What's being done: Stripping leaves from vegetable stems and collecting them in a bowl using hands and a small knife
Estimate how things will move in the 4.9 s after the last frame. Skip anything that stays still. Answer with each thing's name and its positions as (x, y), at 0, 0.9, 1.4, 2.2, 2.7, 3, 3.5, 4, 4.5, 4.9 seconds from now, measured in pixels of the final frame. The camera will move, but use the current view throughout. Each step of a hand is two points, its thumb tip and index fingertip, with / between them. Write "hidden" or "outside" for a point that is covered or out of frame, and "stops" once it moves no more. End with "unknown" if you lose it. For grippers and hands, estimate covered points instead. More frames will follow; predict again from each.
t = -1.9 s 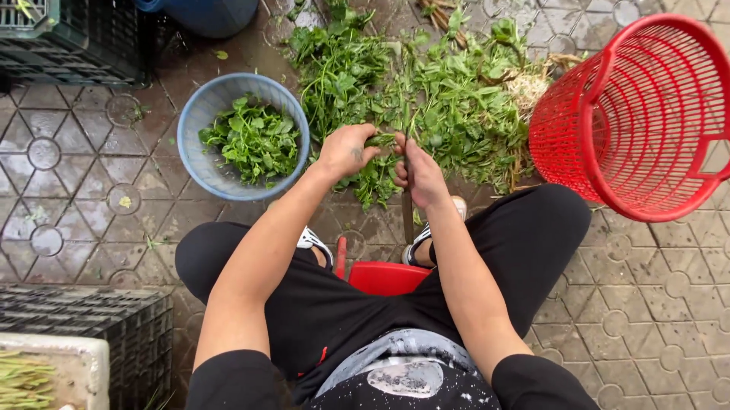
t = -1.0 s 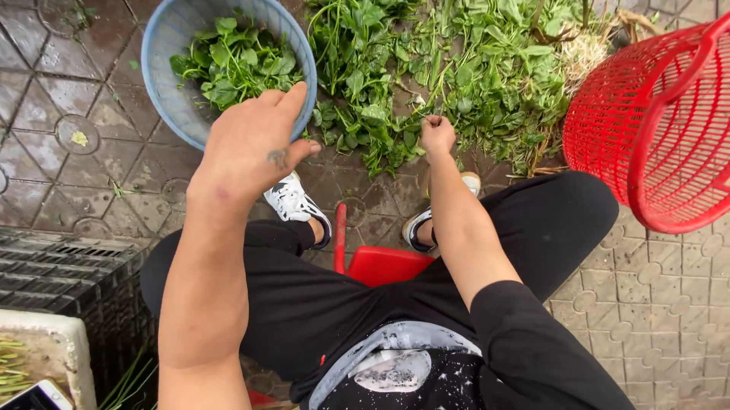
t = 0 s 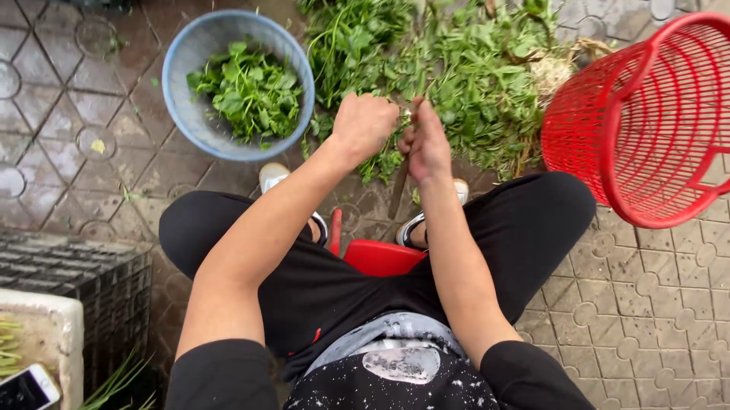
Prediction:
small knife: (401, 180) (418, 169) (419, 183) (349, 124) (418, 150) (423, 169) (409, 166) (384, 143) (419, 175) (425, 187)
leafy green sprig: hidden (376, 119) (414, 112) hidden hidden hidden hidden hidden hidden hidden
leafy green sprig: hidden hidden hidden hidden (375, 134) (408, 124) hidden hidden hidden hidden
left hand: (391, 117)/(386, 123) (342, 92)/(347, 87) (406, 123)/(399, 109) (308, 114)/(289, 63) (352, 113)/(348, 109) (396, 133)/(389, 136) (359, 131)/(351, 141) (318, 103)/(290, 71) (412, 126)/(402, 117) (418, 108)/(410, 113)
right hand: (425, 103)/(415, 99) (394, 120)/(397, 120) (428, 121)/(420, 106) (353, 127)/(346, 116) (391, 124)/(393, 121) (428, 114)/(425, 120) (453, 96)/(440, 102) (376, 141)/(378, 141) (425, 120)/(423, 117) (430, 112)/(427, 97)

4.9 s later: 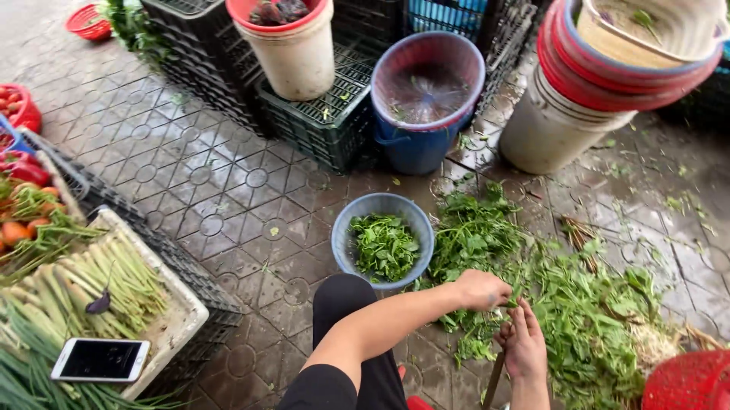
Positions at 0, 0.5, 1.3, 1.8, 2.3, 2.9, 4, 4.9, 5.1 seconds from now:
small knife: (496, 374) (493, 352) (485, 365) (479, 375) (472, 365) (450, 307) (497, 365) (444, 357) (448, 351)
left hand: (507, 302)/(499, 304) (419, 255)/(417, 257) (429, 261)/(431, 234) (491, 306)/(477, 299) (471, 303)/(470, 304) (424, 266)/(426, 225) (486, 297)/(481, 289) (421, 250)/(413, 212) (427, 250)/(425, 216)
right hand: (517, 309)/(517, 298) (549, 325)/(519, 320) (438, 315)/(444, 316) (472, 315)/(479, 315) (488, 304)/(485, 297) (443, 308)/(454, 299) (533, 317)/(513, 305) (408, 324)/(407, 310) (415, 323)/(412, 310)

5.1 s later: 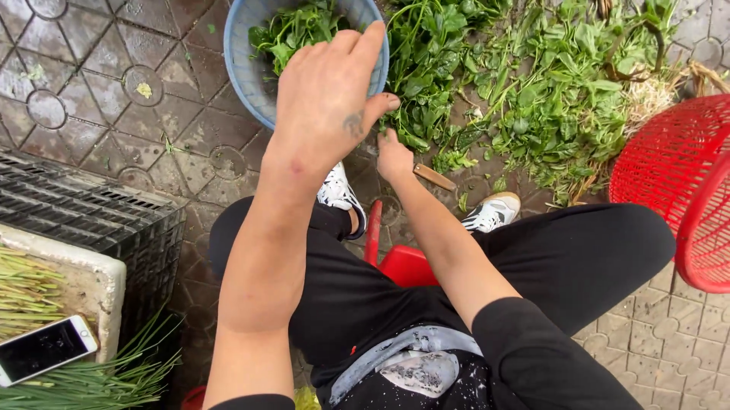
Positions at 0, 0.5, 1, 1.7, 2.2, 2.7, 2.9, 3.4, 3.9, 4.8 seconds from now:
small knife: (429, 174) (496, 200) (485, 224) (487, 210) (489, 202) (485, 213) (471, 220) hidden hidden (475, 224)
leafy green sprig: hidden hidden hidden hidden (469, 141) (490, 134) (482, 136) hidden hidden hidden
left hand: (394, 101)/(378, 33) (474, 152)/(473, 129) (485, 140)/(490, 131) (399, 137)/(401, 63) (468, 127)/(500, 106) (478, 136)/(471, 128) (473, 138)/(474, 130) (395, 124)/(387, 34) (412, 115)/(417, 52) (469, 144)/(463, 143)
right hand: (387, 156)/(381, 138) (498, 152)/(498, 141) (515, 145)/(506, 131) (424, 139)/(431, 142) (481, 146)/(485, 147) (531, 156)/(500, 135) (498, 150)/(495, 127) (481, 125)/(464, 135) (411, 146)/(414, 149) (497, 157)/(501, 138)

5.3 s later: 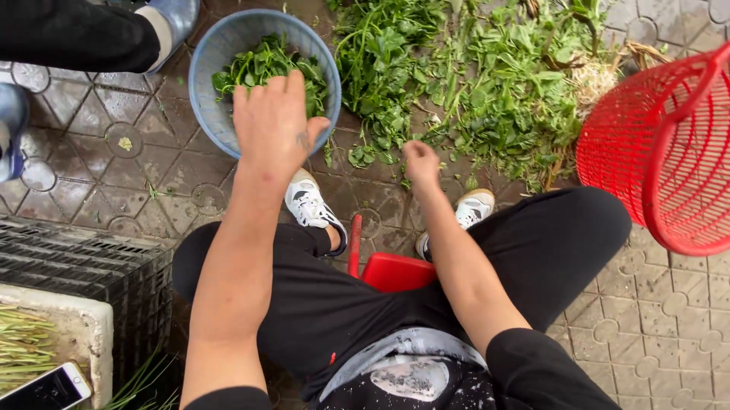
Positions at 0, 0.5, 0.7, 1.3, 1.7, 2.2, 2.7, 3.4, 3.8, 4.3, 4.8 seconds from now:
small knife: (417, 195) (402, 180) (427, 192) (453, 222) (448, 213) (447, 218) (447, 202) (447, 180) (455, 209) (438, 185) (420, 113)
leafy green sprig: hidden hidden (402, 118) (429, 100) (423, 137) (458, 126) hidden hidden hidden hidden hidden
leafy green sprig: hidden hidden hidden hidden hidden hidden hidden (427, 106) (452, 122) hidden hidden
left hand: (334, 123)/(297, 79) (358, 101)/(336, 92) (384, 111)/(381, 118) (406, 132)/(408, 118) (396, 140)/(399, 137) (437, 146)/(434, 145) (323, 119)/(298, 78) (410, 120)/(403, 93) (446, 152)/(440, 154) (406, 147)/(399, 141) (346, 144)/(335, 89)
right hand: (405, 145)/(409, 144) (392, 133)/(395, 126) (440, 133)/(445, 130) (489, 147)/(447, 146) (449, 140)/(441, 128) (449, 141)/(444, 139) (436, 126)/(441, 128) (444, 128)/(446, 119) (502, 132)/(468, 124) (502, 116)/(478, 115) (415, 110)/(415, 101)

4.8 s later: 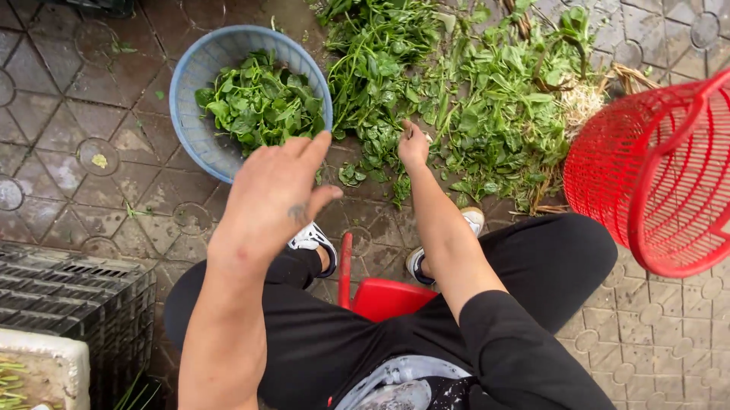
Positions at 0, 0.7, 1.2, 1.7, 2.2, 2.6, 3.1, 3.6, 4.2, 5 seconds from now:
small knife: (411, 134) (454, 216) (438, 243) (413, 226) (398, 215) (447, 210) (453, 233) (435, 230) (442, 237) (450, 245)
leafy green sprig: hidden hidden hidden hidden hidden (400, 160) (428, 177) (423, 166) hidden hidden
leafy green sprig: hidden hidden hidden hidden hidden hidden hidden hidden (407, 176) (438, 155)
left hand: (338, 193)/(327, 136) (428, 172)/(448, 144) (434, 172)/(425, 168) (331, 154)/(308, 83) (286, 111)/(257, 61) (394, 161)/(383, 153) (415, 161)/(415, 161) (413, 188)/(399, 192) (355, 170)/(343, 124) (416, 163)/(411, 163)
right hand: (405, 131)/(405, 121) (443, 159)/(441, 162) (459, 168)/(448, 160) (416, 142)/(419, 142) (385, 162)/(388, 163) (441, 159)/(441, 157) (496, 172)/(457, 158) (486, 137)/(469, 148) (423, 173)/(421, 175) (505, 181)/(459, 167)

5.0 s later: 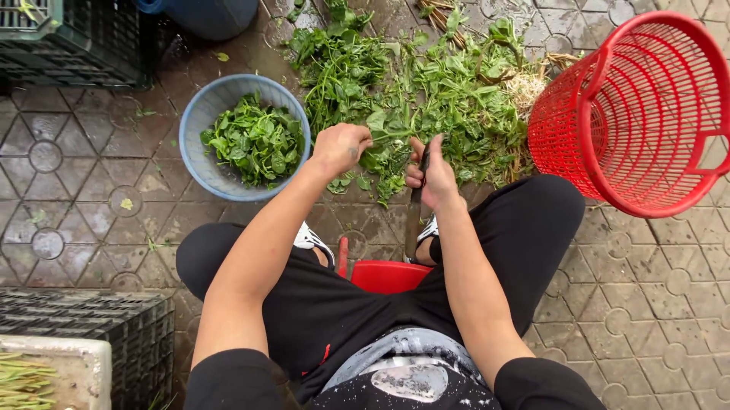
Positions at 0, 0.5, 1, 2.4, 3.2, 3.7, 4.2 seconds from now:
small knife: (415, 207) (401, 201) hidden (391, 201) (404, 187) (412, 169) (387, 198)
leafy green sprig: (386, 130) (375, 141) hidden hidden hidden hidden hidden
leafy green sprig: hidden hidden hidden (365, 151) (399, 134) hidden hidden
left hand: (370, 142)/(367, 144) (363, 161)/(360, 164) (290, 155)/(280, 122) (362, 157)/(356, 161) (391, 144)/(390, 145) (270, 116)/(246, 106) (126, 349)/(71, 356)
right hand: (441, 135)/(408, 140) (409, 119)/(406, 125) (385, 172)/(391, 172) (376, 149)/(373, 139) (406, 123)/(402, 124) (425, 131)/(419, 142) (396, 153)/(396, 170)

